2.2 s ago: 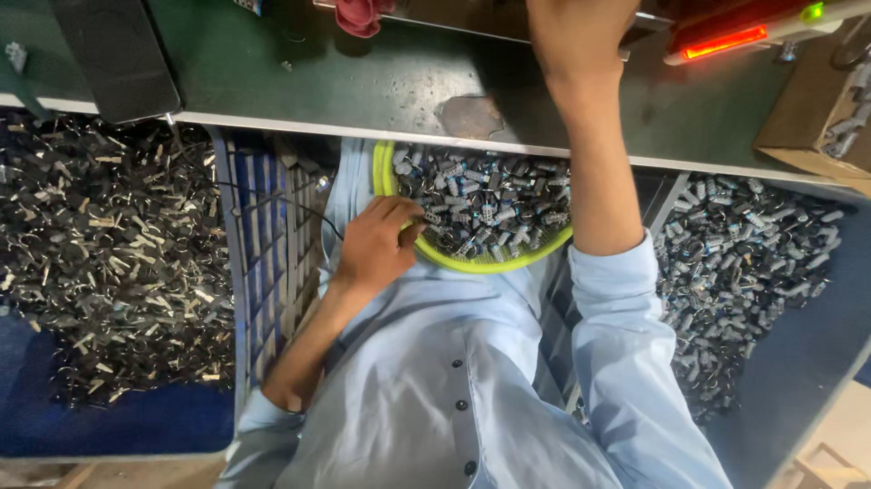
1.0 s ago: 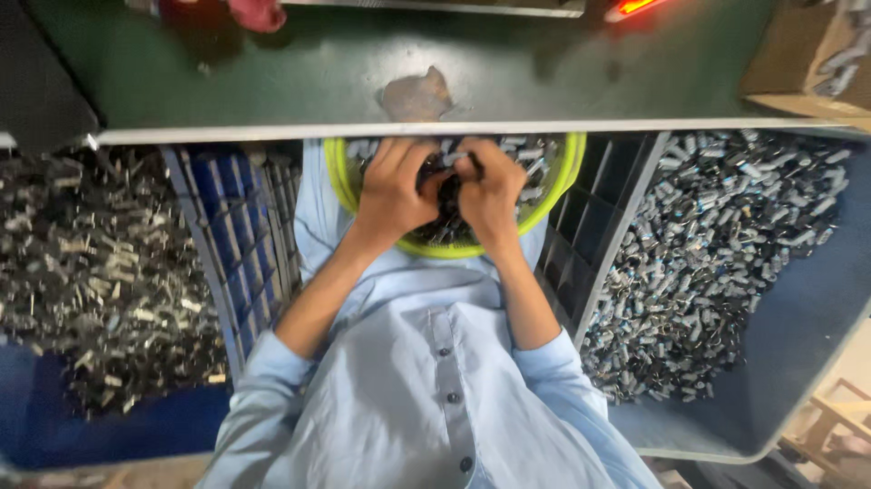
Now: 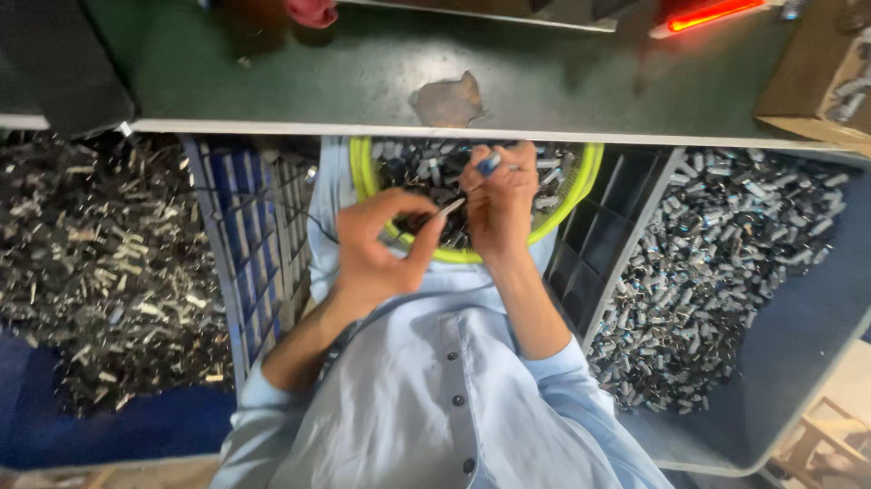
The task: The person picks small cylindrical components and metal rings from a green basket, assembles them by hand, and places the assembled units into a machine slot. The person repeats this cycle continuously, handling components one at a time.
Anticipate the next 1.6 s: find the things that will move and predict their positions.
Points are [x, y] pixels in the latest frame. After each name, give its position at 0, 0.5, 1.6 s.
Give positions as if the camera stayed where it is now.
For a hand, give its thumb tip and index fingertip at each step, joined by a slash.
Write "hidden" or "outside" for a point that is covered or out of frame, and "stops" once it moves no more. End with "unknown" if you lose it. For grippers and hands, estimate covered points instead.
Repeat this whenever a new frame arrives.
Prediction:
gray and blue cylinder: [489, 162] [477, 180] hidden
dark metal ring clip: [446, 209] [414, 210] hidden
left hand: [437, 215]/[431, 208] [423, 227]/[410, 193] [412, 222]/[405, 204]
right hand: [492, 155]/[508, 154] [467, 188]/[504, 174] [428, 220]/[432, 200]

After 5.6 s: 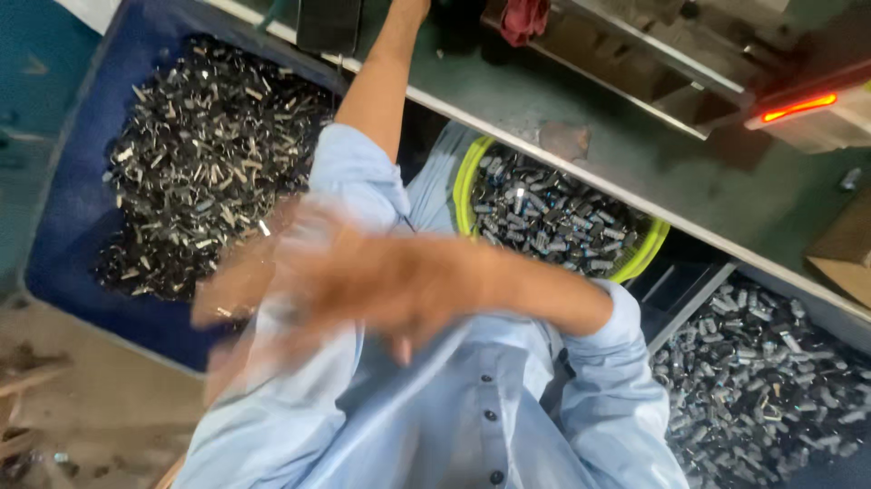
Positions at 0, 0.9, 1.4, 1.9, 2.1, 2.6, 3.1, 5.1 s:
gray and blue cylinder: hidden hidden [517, 195] [538, 209] [536, 213] [597, 164] hidden hidden
dark metal ring clip: hidden hidden [493, 187] [520, 204] [514, 206] [496, 196] hidden hidden
right hand: [284, 326]/[165, 359] [470, 219]/[472, 200] [507, 187]/[517, 176] [539, 219]/[558, 219] [532, 223]/[554, 226] [594, 167]/[631, 156] [687, 57]/[699, 53] unknown

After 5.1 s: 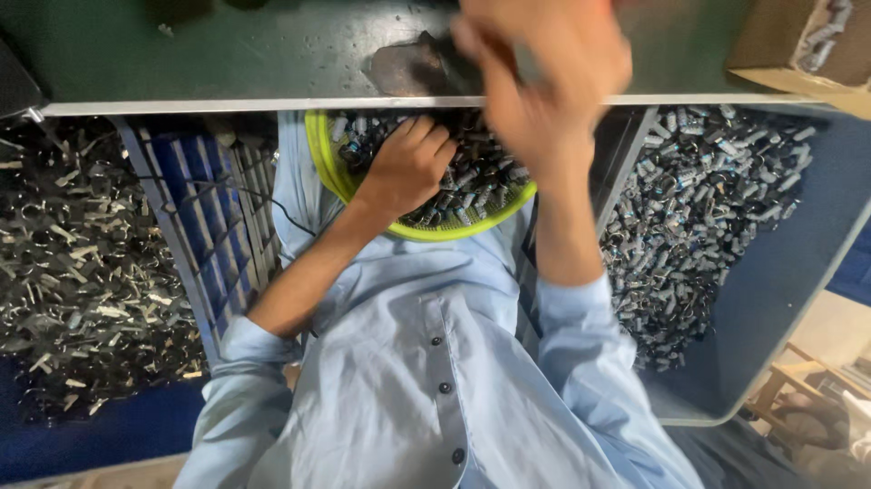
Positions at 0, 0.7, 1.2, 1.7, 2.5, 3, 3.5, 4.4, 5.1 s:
gray and blue cylinder: hidden [461, 166] [473, 101] hidden hidden hidden hidden hidden hidden
gray and blue cylinder: hidden hidden hidden hidden [312, 166] [313, 174] [308, 169] [422, 95] [485, 169]
dark metal ring clip: hidden [420, 174] [396, 167] hidden hidden hidden hidden hidden hidden
left hand: [441, 163]/[453, 144] [442, 183]/[435, 159] [383, 178]/[382, 166] [366, 201]/[380, 203] [299, 163]/[288, 148] unknown

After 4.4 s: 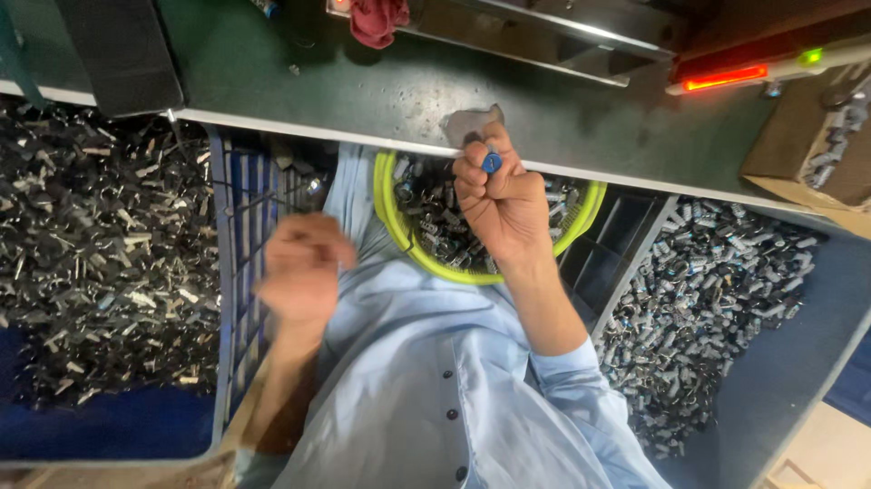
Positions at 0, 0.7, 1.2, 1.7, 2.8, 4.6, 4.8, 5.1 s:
gray and blue cylinder: [491, 162] [521, 230] [741, 186] hidden hidden hidden hidden hidden
left hand: [307, 252]/[323, 232] [444, 236]/[455, 211] [427, 219]/[449, 201] [424, 215]/[448, 195] [478, 226]/[473, 204] [439, 204]/[460, 185] [442, 204]/[458, 184] [433, 206]/[449, 190]
right hand: [493, 165]/[497, 143] [516, 240]/[524, 221] [744, 188]/[772, 194] unknown

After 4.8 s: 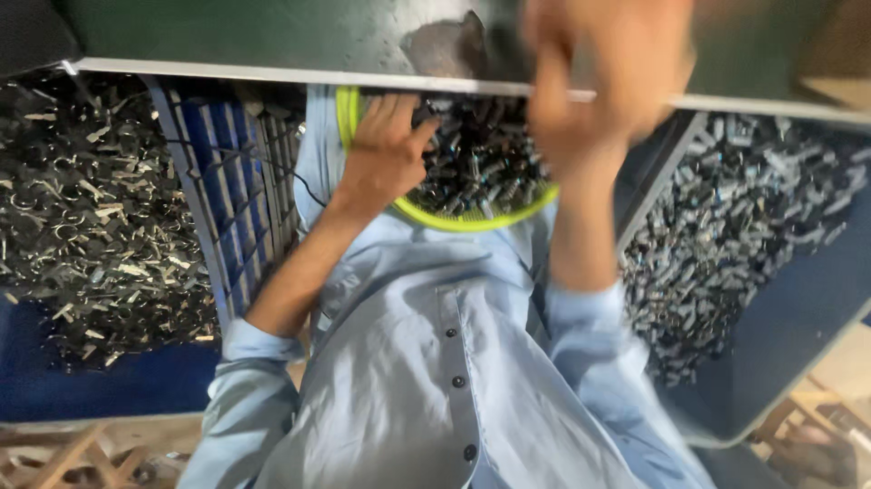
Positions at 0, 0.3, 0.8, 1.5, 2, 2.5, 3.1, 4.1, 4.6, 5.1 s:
green plastic basket: [465, 152] [465, 152] [465, 152] [465, 152] [465, 152] [465, 152] [465, 152] [482, 142] [447, 151] [430, 153]
gray and blue cylinder: hidden hidden [447, 162] [456, 159] [542, 16] hidden hidden hidden hidden hidden
dark metal ring clip: hidden hidden hidden [437, 167] [397, 148] hidden hidden hidden hidden hidden
left hand: [425, 141]/[441, 116] [415, 144]/[432, 124] [420, 160]/[427, 149] [426, 165]/[433, 154] [395, 147]/[404, 139] [393, 167]/[397, 170] [405, 151]/[400, 135] [387, 129]/[372, 83] [341, 142]/[332, 80] [377, 157]/[361, 128]

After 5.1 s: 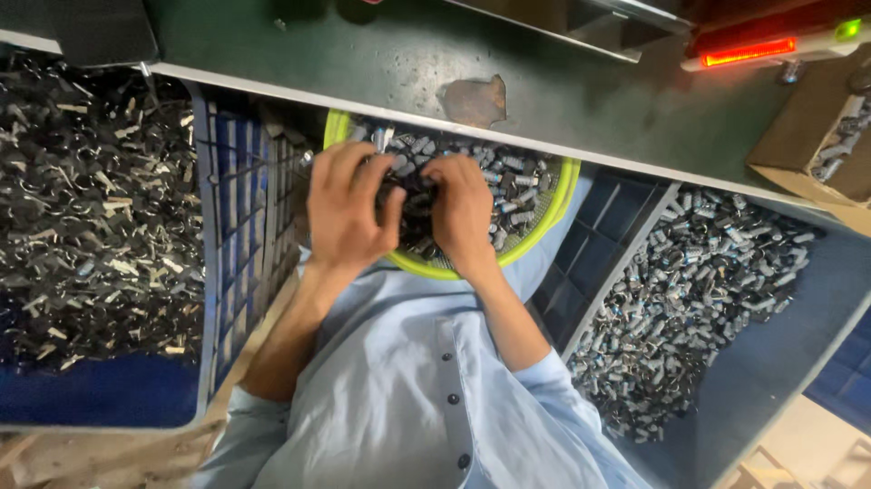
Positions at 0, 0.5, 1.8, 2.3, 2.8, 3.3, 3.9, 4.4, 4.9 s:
gray and blue cylinder: hidden [472, 189] [488, 225] [474, 193] outside outside outside hidden hidden
gray and blue cylinder: hidden hidden hidden hidden hidden hidden [446, 167] [567, 1] outside
dark metal ring clip: hidden [381, 194] [385, 205] [446, 191] hidden hidden hidden hidden hidden
left hand: [394, 191]/[386, 164] [389, 191]/[387, 179] [409, 205]/[395, 192] [455, 198]/[455, 183] [395, 166]/[405, 176] [365, 173]/[386, 183] [421, 174]/[417, 167] [250, 179]/[252, 170] [270, 191]/[300, 191]
right hand: [442, 182]/[429, 173] [480, 182]/[477, 174] [461, 207]/[456, 199] [476, 198]/[499, 193] outside [519, 85]/[519, 73] [438, 174]/[454, 160] [574, 8]/[603, 7] outside

